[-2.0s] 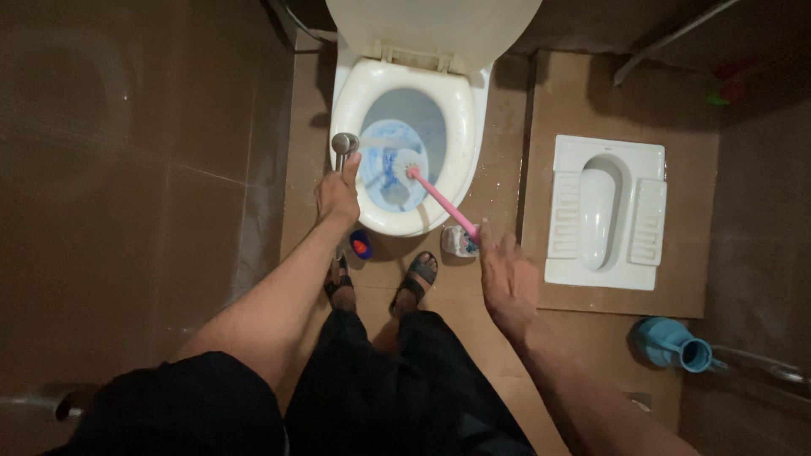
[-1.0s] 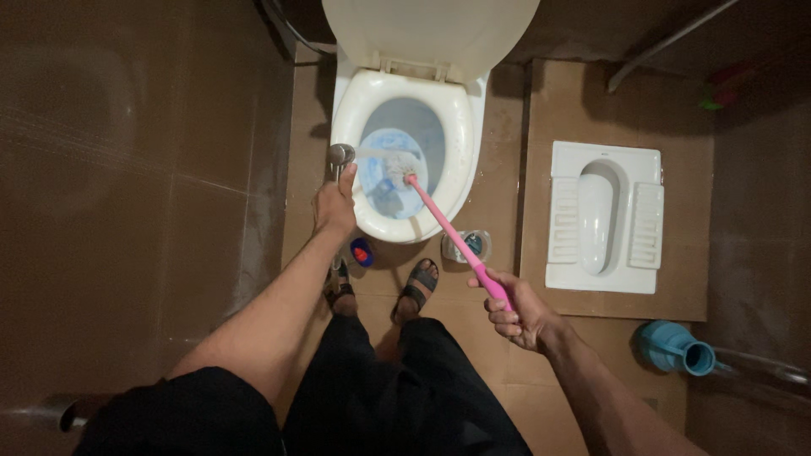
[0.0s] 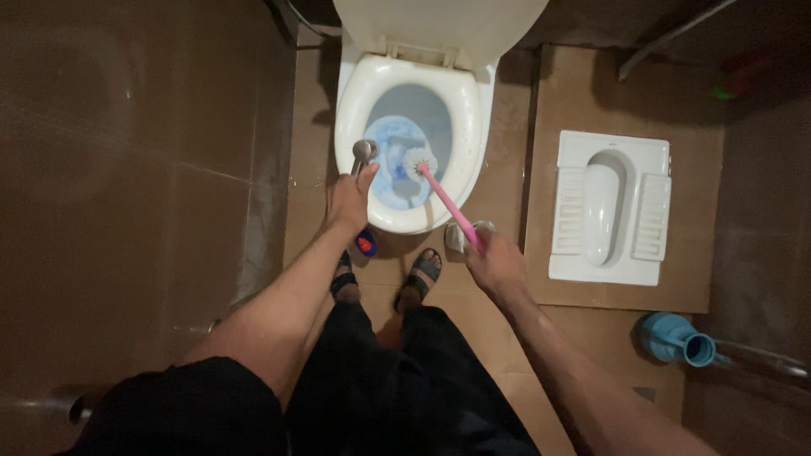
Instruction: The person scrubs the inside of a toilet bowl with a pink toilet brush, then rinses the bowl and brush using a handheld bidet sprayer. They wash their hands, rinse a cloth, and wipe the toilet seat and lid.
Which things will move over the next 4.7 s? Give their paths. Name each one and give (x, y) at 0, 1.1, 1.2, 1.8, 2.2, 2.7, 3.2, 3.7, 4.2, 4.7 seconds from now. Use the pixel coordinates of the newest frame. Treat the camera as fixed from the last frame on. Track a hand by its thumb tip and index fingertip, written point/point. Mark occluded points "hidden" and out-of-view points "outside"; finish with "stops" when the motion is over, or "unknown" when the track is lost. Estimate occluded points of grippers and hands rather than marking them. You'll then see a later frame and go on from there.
pink toilet brush: (447, 200) (424, 198) (404, 205) (404, 206) (405, 207) (398, 188) (409, 187) (416, 163) (438, 186) (441, 137)
left hand: (375, 164)/(361, 195) (374, 168)/(360, 194) (370, 166)/(360, 192) (365, 160)/(356, 187) (363, 157)/(355, 186) (361, 159)/(352, 183) (368, 162)/(352, 183) (378, 174)/(373, 184) (385, 172)/(366, 179) (382, 177)/(363, 181)
right hand: (471, 245)/(476, 238) (431, 221)/(432, 209) (410, 213)/(420, 207) (391, 200)/(406, 195) (401, 210)/(438, 215) (409, 206)/(410, 210) (422, 210)/(425, 218) (417, 197)/(418, 197) (438, 209)/(434, 215) (446, 152)/(441, 161)

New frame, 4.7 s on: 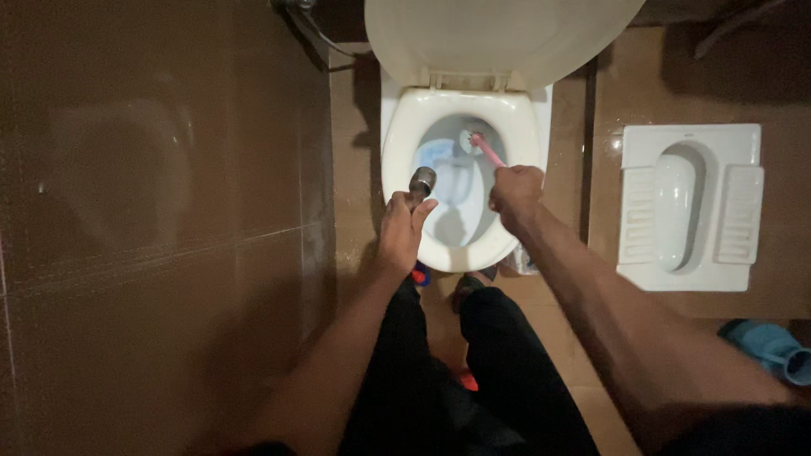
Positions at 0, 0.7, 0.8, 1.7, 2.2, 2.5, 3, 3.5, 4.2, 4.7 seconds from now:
pink toilet brush: (489, 153) (450, 160) (485, 147) (461, 157) (445, 195) (480, 185) (453, 191) (461, 192) (469, 157) (432, 151)
chrome handheld bidet sprayer: (419, 189) (411, 182) (411, 181) (398, 185) (398, 178) (397, 179) (394, 180) (393, 178) (406, 196) (402, 210)
left hand: (432, 202)/(411, 204) (426, 192)/(402, 195) (423, 195)/(403, 204) (413, 193)/(395, 197) (410, 191)/(394, 194) (410, 193)/(392, 199) (409, 191)/(390, 198) (405, 191)/(390, 196) (419, 208)/(398, 216) (417, 215)/(411, 221)
right hand: (495, 169)/(489, 178) (465, 176)/(463, 183) (495, 162)/(489, 166) (478, 168)/(479, 174) (464, 216)/(463, 211) (484, 204)/(479, 211) (467, 209)/(462, 217) (472, 213)/(469, 214) (493, 196)/(496, 190) (448, 166)/(445, 176)

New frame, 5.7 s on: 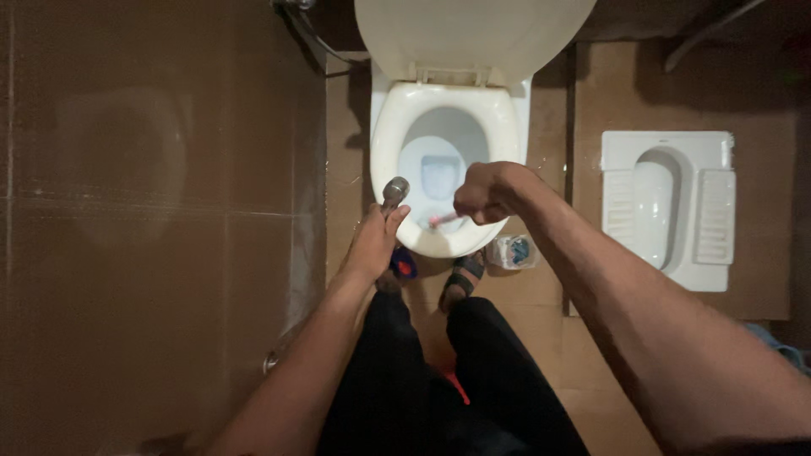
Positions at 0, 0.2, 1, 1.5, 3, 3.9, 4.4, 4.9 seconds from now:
pink toilet brush: (447, 218) (431, 188) (427, 212) (417, 210) (431, 165) (465, 174) (449, 221) (448, 177)
chrome handheld bidet sprayer: (392, 198) (393, 199) (387, 198) (386, 198) (379, 184) (390, 197) stops
left hand: (406, 206)/(390, 219) (404, 208)/(389, 214) (398, 206)/(381, 214) (398, 207)/(383, 210) (392, 191)/(375, 207) (401, 206)/(382, 220) (407, 212)/(385, 228) (400, 210)/(382, 222)
right hand: (482, 209)/(490, 212) (450, 189)/(458, 203) (442, 214)/(449, 224) (441, 215)/(442, 221) (455, 188)/(446, 194) (470, 214)/(473, 205) (466, 229)/(467, 237) (456, 192)/(452, 204)

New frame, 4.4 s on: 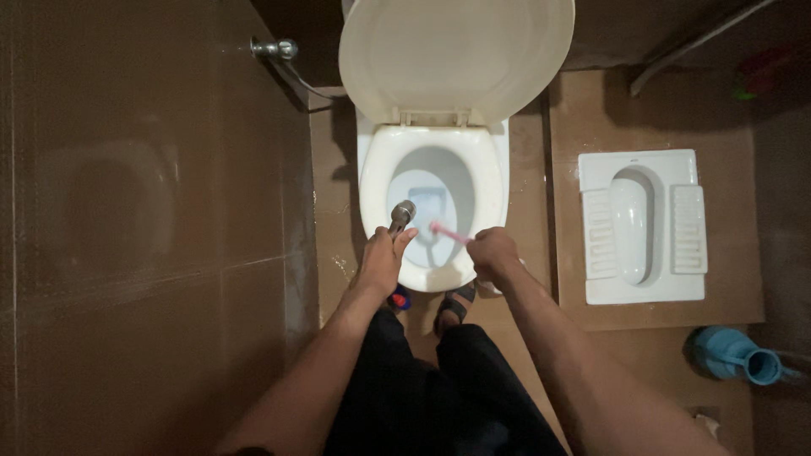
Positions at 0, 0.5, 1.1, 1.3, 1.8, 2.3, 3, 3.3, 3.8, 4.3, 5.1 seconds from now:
pink toilet brush: (454, 236) (449, 193) (421, 193) (427, 197) (429, 203) (418, 232) (481, 241) (511, 240) (523, 259) (519, 248) (356, 266)
chrome handheld bidet sprayer: (400, 219) (398, 218) (400, 209) (409, 212) (403, 214) (390, 226) (412, 240) (408, 233) (410, 225) (419, 239) (329, 290)
left hand: (414, 229)/(392, 244) (409, 228)/(389, 239) (410, 222)/(398, 233) (420, 221)/(401, 233) (415, 224)/(396, 238) (399, 239)/(389, 251) (427, 250)/(410, 264) (426, 242)/(415, 257) (427, 232)/(413, 252) (435, 247)/(419, 266) (347, 295)/(349, 295)
right hand: (471, 244)/(471, 251) (460, 208)/(456, 219) (439, 199)/(436, 208) (431, 195)/(435, 214) (445, 209)/(446, 217) (443, 231)/(451, 241) (495, 240)/(498, 229) (520, 266)/(518, 239) (529, 288)/(512, 264) (529, 242)/(532, 231) (387, 248)/(391, 228)

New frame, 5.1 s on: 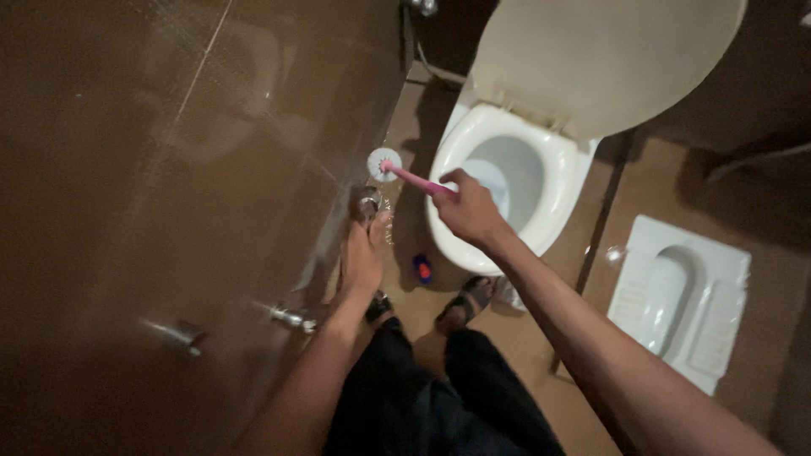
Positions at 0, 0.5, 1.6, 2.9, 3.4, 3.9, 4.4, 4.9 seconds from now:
pink toilet brush: (418, 181) (353, 182) (324, 168) (337, 173) stops
chrome handheld bidet sprayer: (367, 210) (322, 200) (320, 197) (398, 222) (476, 236) (508, 262) (507, 261) (490, 265)
left hand: (384, 217)/(377, 227) (336, 201)/(329, 220) (332, 197)/(330, 216) (401, 236)/(392, 236) (440, 260)/(425, 229) (427, 228)/(427, 222) (418, 228)/(423, 228) (411, 224)/(418, 222)
right hand: (437, 192)/(444, 183) (367, 184)/(379, 182) (337, 187)/(333, 192) (372, 248)/(385, 235) (449, 239)/(454, 244) (486, 259)/(471, 276) (485, 265)/(480, 277) (472, 275)/(469, 288)

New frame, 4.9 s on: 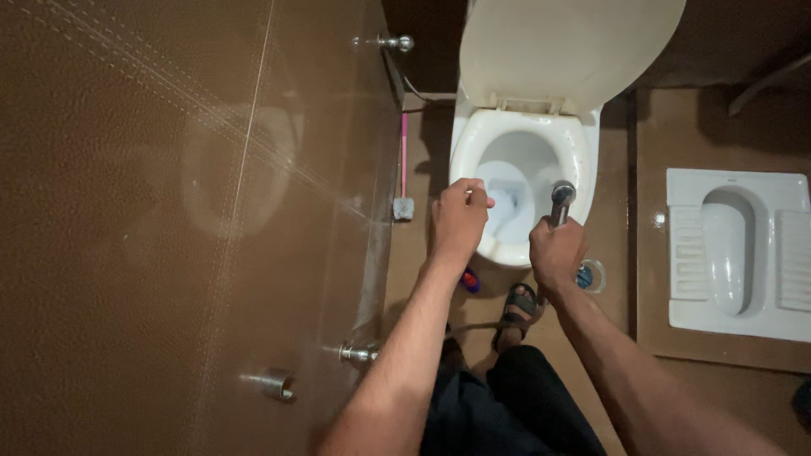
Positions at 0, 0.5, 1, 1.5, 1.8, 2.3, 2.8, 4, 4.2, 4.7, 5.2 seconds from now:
chrome handheld bidet sprayer: (560, 209) (567, 217) (569, 223) (567, 214) (568, 222) (561, 211) (558, 234) (544, 216) (538, 217) (542, 233) (565, 219)
left hand: (478, 187)/(483, 186) (474, 192)/(480, 190) (470, 196)/(473, 192) (466, 197)/(473, 196) (463, 198)/(470, 195) (463, 198)/(470, 195) (462, 200)/(469, 197) (456, 204)/(463, 200) stops
right hand: (545, 223)/(545, 237) (548, 233)/(552, 249) (543, 230)/(543, 247) (542, 225)/(543, 241) (544, 231)/(545, 244) (536, 220)/(539, 235) (544, 252)/(545, 261) (530, 230)/(532, 243) (527, 230)/(531, 247) (530, 247)/(538, 265) (542, 229)/(542, 248)

